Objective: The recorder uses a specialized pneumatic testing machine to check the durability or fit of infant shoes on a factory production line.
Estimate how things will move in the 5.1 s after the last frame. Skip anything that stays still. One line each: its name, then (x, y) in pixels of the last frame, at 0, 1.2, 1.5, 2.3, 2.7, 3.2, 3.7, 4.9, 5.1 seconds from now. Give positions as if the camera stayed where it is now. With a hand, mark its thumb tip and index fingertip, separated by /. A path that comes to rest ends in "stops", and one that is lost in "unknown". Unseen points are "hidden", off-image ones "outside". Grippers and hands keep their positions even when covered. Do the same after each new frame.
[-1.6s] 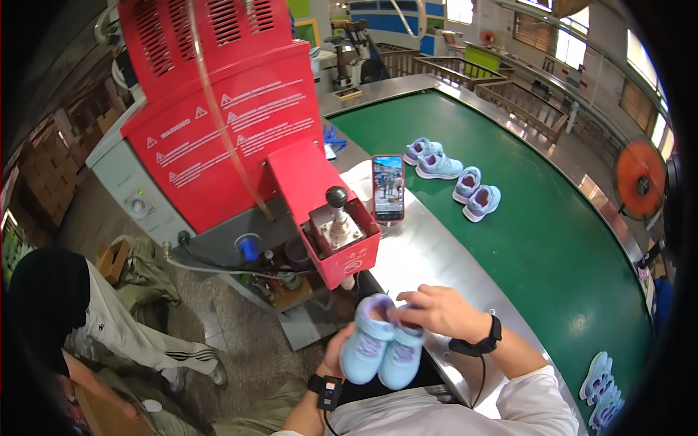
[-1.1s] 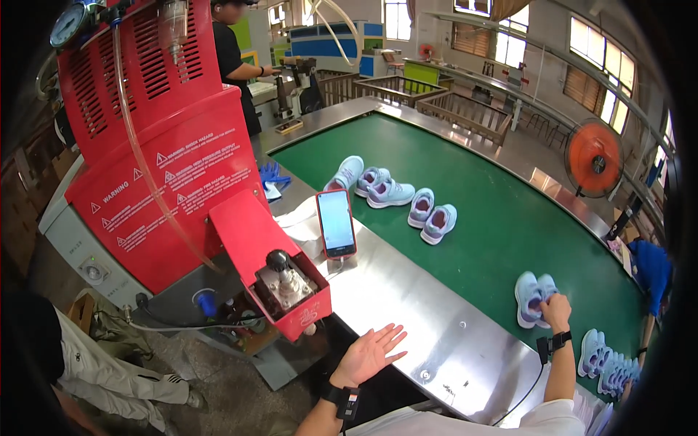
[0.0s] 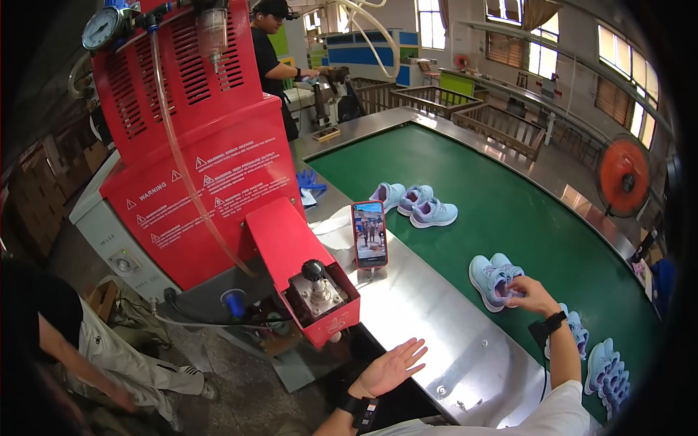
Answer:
pair of light blue infant shoes: (496, 280) (350, 390) (341, 384) (309, 392) (334, 393) (496, 316) (570, 356) stops
right hand: (508, 304)/(512, 293) (389, 383)/(384, 368) (389, 369)/(380, 354) (350, 381)/(345, 361) (368, 366)/(360, 360) (523, 317)/(527, 316) (481, 274)/(485, 269) (392, 230)/(391, 212) (437, 223)/(444, 209)

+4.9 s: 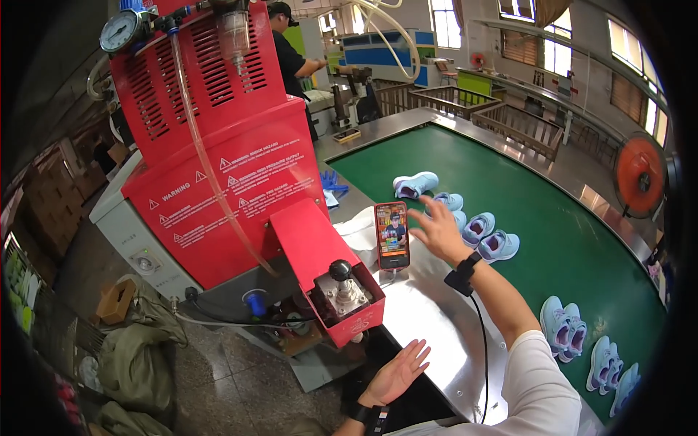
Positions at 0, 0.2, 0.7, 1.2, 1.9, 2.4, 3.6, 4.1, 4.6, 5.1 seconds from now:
pair of light blue infant shoes: (491, 238) (491, 238) (505, 251) (521, 290) (526, 292) (532, 300) (532, 300) (532, 300) (532, 300) (553, 313)
right hand: (412, 234)/(411, 216) (456, 227)/(463, 213) (484, 254)/(490, 245) (529, 300)/(533, 295) (534, 297)/(538, 297) (555, 278)/(559, 280) (538, 402)/(539, 379) (559, 341)/(549, 336) (525, 367)/(524, 366) (566, 334)/(573, 331)

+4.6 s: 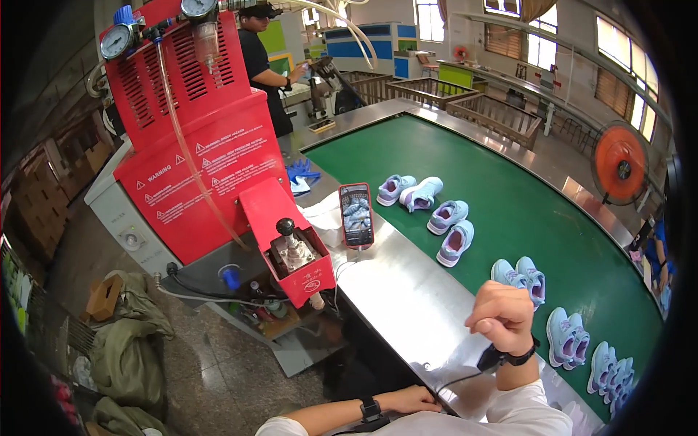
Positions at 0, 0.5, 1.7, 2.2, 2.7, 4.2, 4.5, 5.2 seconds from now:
pair of light blue infant shoes: (519, 278) (521, 287) (526, 289) (528, 298) (518, 285) (294, 317) (301, 330) (287, 338)
left hand: (438, 408)/(430, 409) (417, 369)/(429, 362) (403, 313)/(412, 313) (404, 316)/(415, 313) (389, 317)/(410, 321) (295, 319)/(319, 305) (302, 330)/(324, 312) (271, 338)/(292, 323)
right hand: (469, 324)/(468, 323) (535, 308)/(544, 305) (537, 300)/(547, 297) (539, 309)/(544, 309) (537, 301)/(540, 295) (353, 307)/(343, 297) (356, 320)/(349, 309) (325, 333)/(317, 320)

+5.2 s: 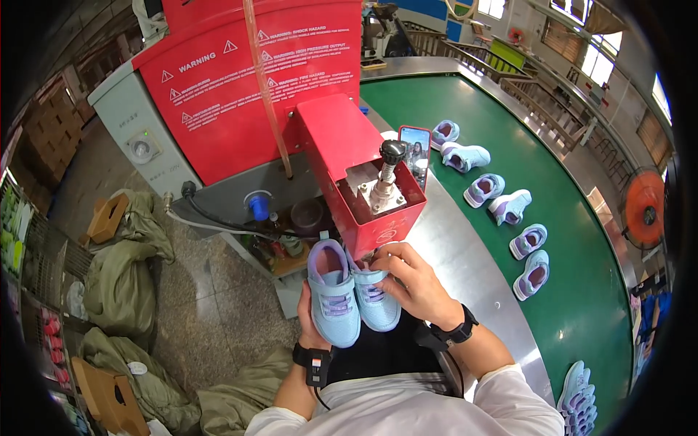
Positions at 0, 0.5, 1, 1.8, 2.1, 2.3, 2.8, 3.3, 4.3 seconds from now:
pair of light blue infant shoes: (353, 292) (385, 315) (572, 274) (590, 352) stops
pair of light blue infant shoes: (530, 259) (530, 259) (530, 259) (549, 255) (544, 271) (545, 276) (545, 270) (404, 310) (380, 294)
left hand: (304, 283)/(331, 268) (332, 295)/(360, 286) (422, 286)/(453, 302) (413, 303)/(435, 307) (421, 303)/(441, 308) (428, 304)/(448, 307) (422, 307)/(442, 316) (359, 300)/(388, 294) (335, 288)/(363, 276)
right hand: (379, 288)/(376, 271) (420, 301)/(403, 289) (560, 319)/(562, 321) (539, 276)/(550, 256) (531, 294)/(542, 283) (547, 289)/(552, 290) (549, 291)/(553, 290) (436, 305)/(436, 287) (405, 300)/(403, 278)

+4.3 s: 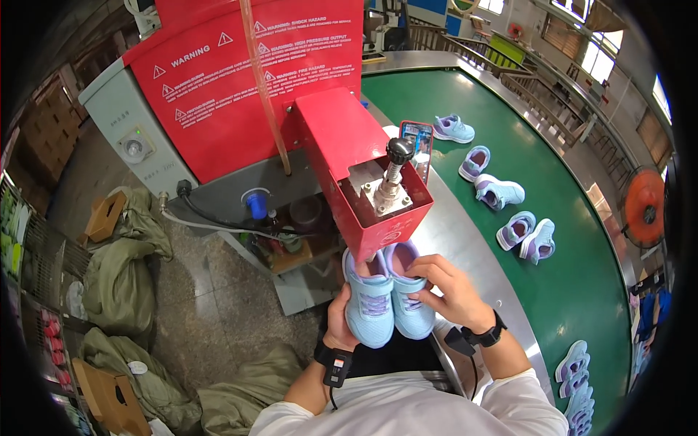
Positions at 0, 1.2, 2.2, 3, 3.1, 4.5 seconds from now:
pair of light blue infant shoes: (388, 294) (429, 320) (583, 363) stops
pair of light blue infant shoes: (527, 235) (527, 235) (551, 252) (545, 277) (546, 279) (394, 279)
left hand: (340, 286)/(368, 274) (402, 291)/(430, 301) (406, 294)/(429, 298) (413, 289)/(434, 294) (414, 289)/(436, 294) (338, 254)/(368, 244)
right hand: (412, 299)/(411, 277) (471, 307)/(463, 301) (560, 261)/(567, 249) (553, 290)/(554, 295) (550, 291)/(552, 295) (418, 284)/(418, 265)

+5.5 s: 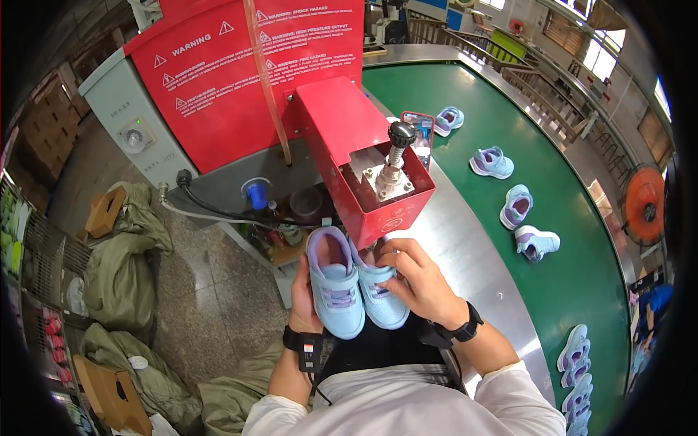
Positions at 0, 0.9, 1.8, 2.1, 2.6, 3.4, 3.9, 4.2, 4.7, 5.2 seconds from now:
pair of light blue infant shoes: (357, 282) (523, 268) (584, 330) stops
pair of light blue infant shoes: (527, 226) (527, 226) (539, 227) (537, 228) (535, 257) (543, 264) (411, 305) (390, 284) (391, 270) (357, 278)
left hand: (300, 256)/(329, 240) (398, 257)/(442, 279) (418, 278)/(443, 289) (423, 282)/(446, 291) (424, 278)/(447, 286) (423, 283)/(443, 292) (365, 285)/(403, 285) (346, 280)/(377, 273) (337, 262)/(371, 249) (312, 268)/(341, 256)
right hand: (384, 286)/(384, 264) (533, 294)/(537, 293) (548, 232)/(548, 239) (542, 235)/(551, 232) (542, 272)/(549, 273) (551, 279)/(552, 278) (442, 292)/(435, 277) (418, 288)/(414, 270) (420, 266)/(419, 247) (380, 277)/(383, 254)

